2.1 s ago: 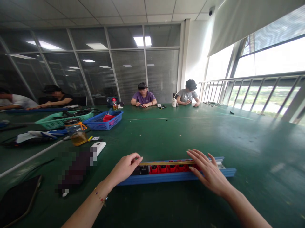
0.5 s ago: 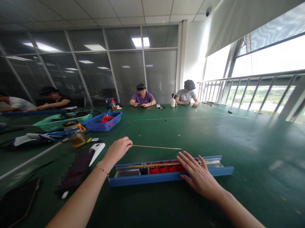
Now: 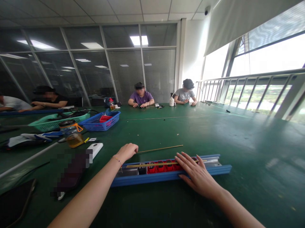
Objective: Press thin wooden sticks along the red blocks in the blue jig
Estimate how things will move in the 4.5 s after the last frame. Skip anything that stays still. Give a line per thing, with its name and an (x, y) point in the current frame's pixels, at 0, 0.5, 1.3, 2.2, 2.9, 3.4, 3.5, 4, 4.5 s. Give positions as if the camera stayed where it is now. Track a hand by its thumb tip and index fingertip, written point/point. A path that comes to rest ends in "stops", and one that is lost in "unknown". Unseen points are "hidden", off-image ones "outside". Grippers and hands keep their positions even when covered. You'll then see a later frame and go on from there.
thin wooden stick: (166, 163) (168, 164) (163, 149) (160, 151) (160, 151) (160, 151) (160, 151) (158, 151) (158, 147)
thin wooden stick: (157, 165) (157, 165) (157, 165) (157, 165) (148, 157) (157, 154) (157, 154) (157, 153) (158, 148)
left hand: (135, 153)/(137, 154) (140, 163)/(139, 166) (131, 149)/(132, 152) (143, 154)/(140, 158) (136, 154)/(138, 157) (137, 155)/(138, 158) (138, 156)/(138, 158) (137, 156)/(141, 153) (139, 152)/(141, 152)
right hand: (182, 174)/(176, 158) (182, 175)/(176, 158) (181, 172)/(177, 155) (181, 175)/(175, 158) (181, 173)/(176, 157) (182, 160)/(176, 149) (180, 154)/(175, 147) (181, 150)/(173, 147) (182, 147)/(179, 148)

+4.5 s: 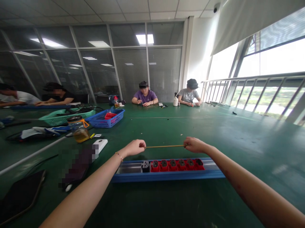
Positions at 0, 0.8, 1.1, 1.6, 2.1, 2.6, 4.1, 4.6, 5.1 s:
thin wooden stick: (164, 146) (177, 156) (179, 157) (177, 159) (176, 160) (175, 160) (172, 161) (170, 161) (165, 138)
thin wooden stick: (164, 146) (178, 157) (180, 158) (178, 161) (178, 162) (177, 162) (172, 163) stops
thin wooden stick: (164, 147) (176, 158) (179, 159) (177, 162) (176, 164) (176, 163) (170, 163) stops
left hand: (144, 149)/(146, 150) (151, 155)/(151, 157) (151, 156)/(152, 157) (151, 158)/(149, 161) (150, 159)/(147, 162) (150, 159)/(148, 163) (145, 162)/(146, 164) (145, 161)/(145, 164) (137, 140)/(138, 140)
right hand: (187, 147)/(185, 148) (206, 156)/(201, 151) (209, 157)/(203, 154) (208, 160)/(199, 151) (208, 162)/(200, 158) (208, 164)/(201, 160) (209, 165)/(201, 154) (188, 173)/(182, 157) (191, 169)/(184, 155)

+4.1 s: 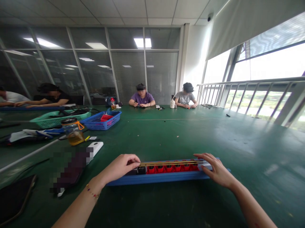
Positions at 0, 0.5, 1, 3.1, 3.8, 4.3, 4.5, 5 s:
thin wooden stick: (166, 161) (164, 162) (160, 140) (152, 150) (152, 150) (152, 150) (152, 150) (158, 150)
thin wooden stick: (168, 163) (168, 163) (168, 163) (162, 149) (156, 151) (158, 151) (158, 151) (160, 152)
thin wooden stick: (166, 164) (166, 164) (166, 164) (166, 164) (165, 164) (158, 156) (157, 148) (160, 150)
left hand: (140, 163)/(141, 166) (140, 162)/(140, 165) (133, 142)/(133, 142) (149, 200)/(162, 193) (136, 168)/(137, 167) (128, 151)/(128, 156) (128, 148)/(128, 152) (138, 153)/(140, 152)
right hand: (202, 165)/(195, 155) (181, 174)/(175, 158) (184, 169)/(178, 156) (174, 146)/(171, 149) (169, 152)/(167, 151) (174, 151)/(171, 147) (184, 145)/(183, 145) (180, 153)/(174, 148)

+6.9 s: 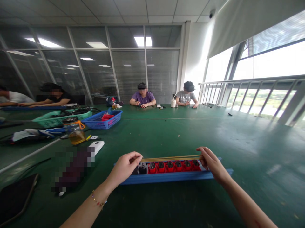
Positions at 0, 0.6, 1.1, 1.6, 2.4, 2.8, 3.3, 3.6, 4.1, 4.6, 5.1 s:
thin wooden stick: (170, 157) (169, 160) (168, 160) (167, 161) (167, 159) (159, 139) (162, 148) (163, 149) (154, 149) stops
thin wooden stick: (171, 158) (169, 161) (169, 162) (168, 162) (166, 162) (166, 162) (166, 162) (164, 162) (161, 149) (155, 151) (158, 151)
thin wooden stick: (170, 160) (169, 162) (168, 163) (168, 163) (163, 163) (163, 163) (163, 163) (163, 163) (163, 163) (159, 164) (153, 148)
left hand: (141, 157)/(143, 159) (143, 160)/(142, 163) (142, 161)/(142, 164) (142, 161)/(142, 163) (139, 158)/(140, 160) (132, 141)/(132, 142) (138, 150)/(139, 151) (140, 151)/(141, 150) (132, 144)/(132, 146) (137, 166)/(137, 169) (129, 150)/(129, 152)
right hand: (203, 150)/(197, 150) (194, 157)/(197, 162) (194, 158)/(196, 161) (194, 157)/(195, 161) (195, 157)/(193, 158) (194, 159)/(190, 154) (189, 159)/(185, 163) (190, 159)/(186, 163) (186, 148)/(184, 150) (176, 150)/(174, 150) (187, 148)/(183, 146)

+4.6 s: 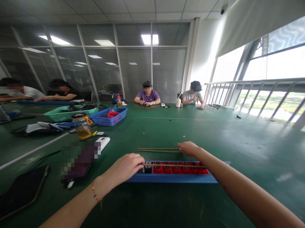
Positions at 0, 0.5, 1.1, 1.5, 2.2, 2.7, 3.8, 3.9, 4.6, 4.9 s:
thin wooden stick: (161, 149) (161, 149) (166, 148) (167, 151) (181, 151) (184, 162) (180, 162) (180, 162) (181, 162) (178, 161)
thin wooden stick: (162, 151) (166, 151) (167, 150) (168, 151) (181, 152) (185, 162) (182, 164) (182, 164) (184, 164) (180, 163)
thin wooden stick: (174, 166) (167, 148) (168, 149) (168, 151) (181, 153) (185, 164) (180, 165) (180, 165) (181, 165) (176, 165)
left hand: (144, 165)/(144, 168) (136, 148)/(136, 150) (145, 150)/(148, 148) (144, 151)/(147, 151) (152, 149)/(150, 154) (154, 159)/(152, 163) (152, 158)/(151, 160) (152, 158)/(151, 160) (151, 159)/(149, 162) (148, 161)/(146, 166)
right hand: (183, 151)/(180, 150) (194, 149)/(190, 147) (186, 152)/(180, 148) (187, 154)/(183, 152) (201, 154)/(198, 152) (206, 156)/(206, 160) (202, 160)/(204, 163) (202, 159)/(204, 162) (204, 158)/(205, 163) (206, 156)/(204, 157)

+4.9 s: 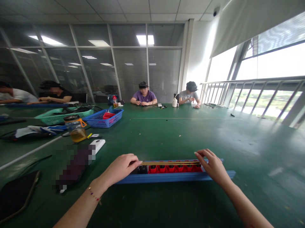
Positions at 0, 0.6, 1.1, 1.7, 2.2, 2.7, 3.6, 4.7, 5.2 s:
thin wooden stick: (168, 161) (166, 157) (161, 148) (160, 148) (159, 148) (154, 149) (159, 150) (158, 150) (163, 144)
thin wooden stick: (170, 163) (170, 163) (170, 163) (155, 162) (154, 147) (152, 150) (157, 150) (155, 151) (161, 145)
thin wooden stick: (169, 164) (169, 164) (169, 164) (155, 163) (157, 147) (153, 151) (153, 157) (156, 151) (162, 146)
left hand: (141, 161)/(139, 167) (138, 153)/(139, 155) (138, 147)/(138, 149) (136, 149)/(138, 151) (136, 149)/(138, 150) (140, 150)/(140, 150) (139, 150)/(142, 151) (138, 150)/(141, 152) (141, 147)/(143, 146)
right hand: (197, 155)/(196, 156) (193, 163)/(189, 153) (182, 166)/(178, 165) (181, 164)/(179, 167) (185, 148)/(182, 150) (167, 149)/(166, 150) (177, 152)/(177, 154) (177, 152)/(174, 149) (187, 145)/(184, 144)

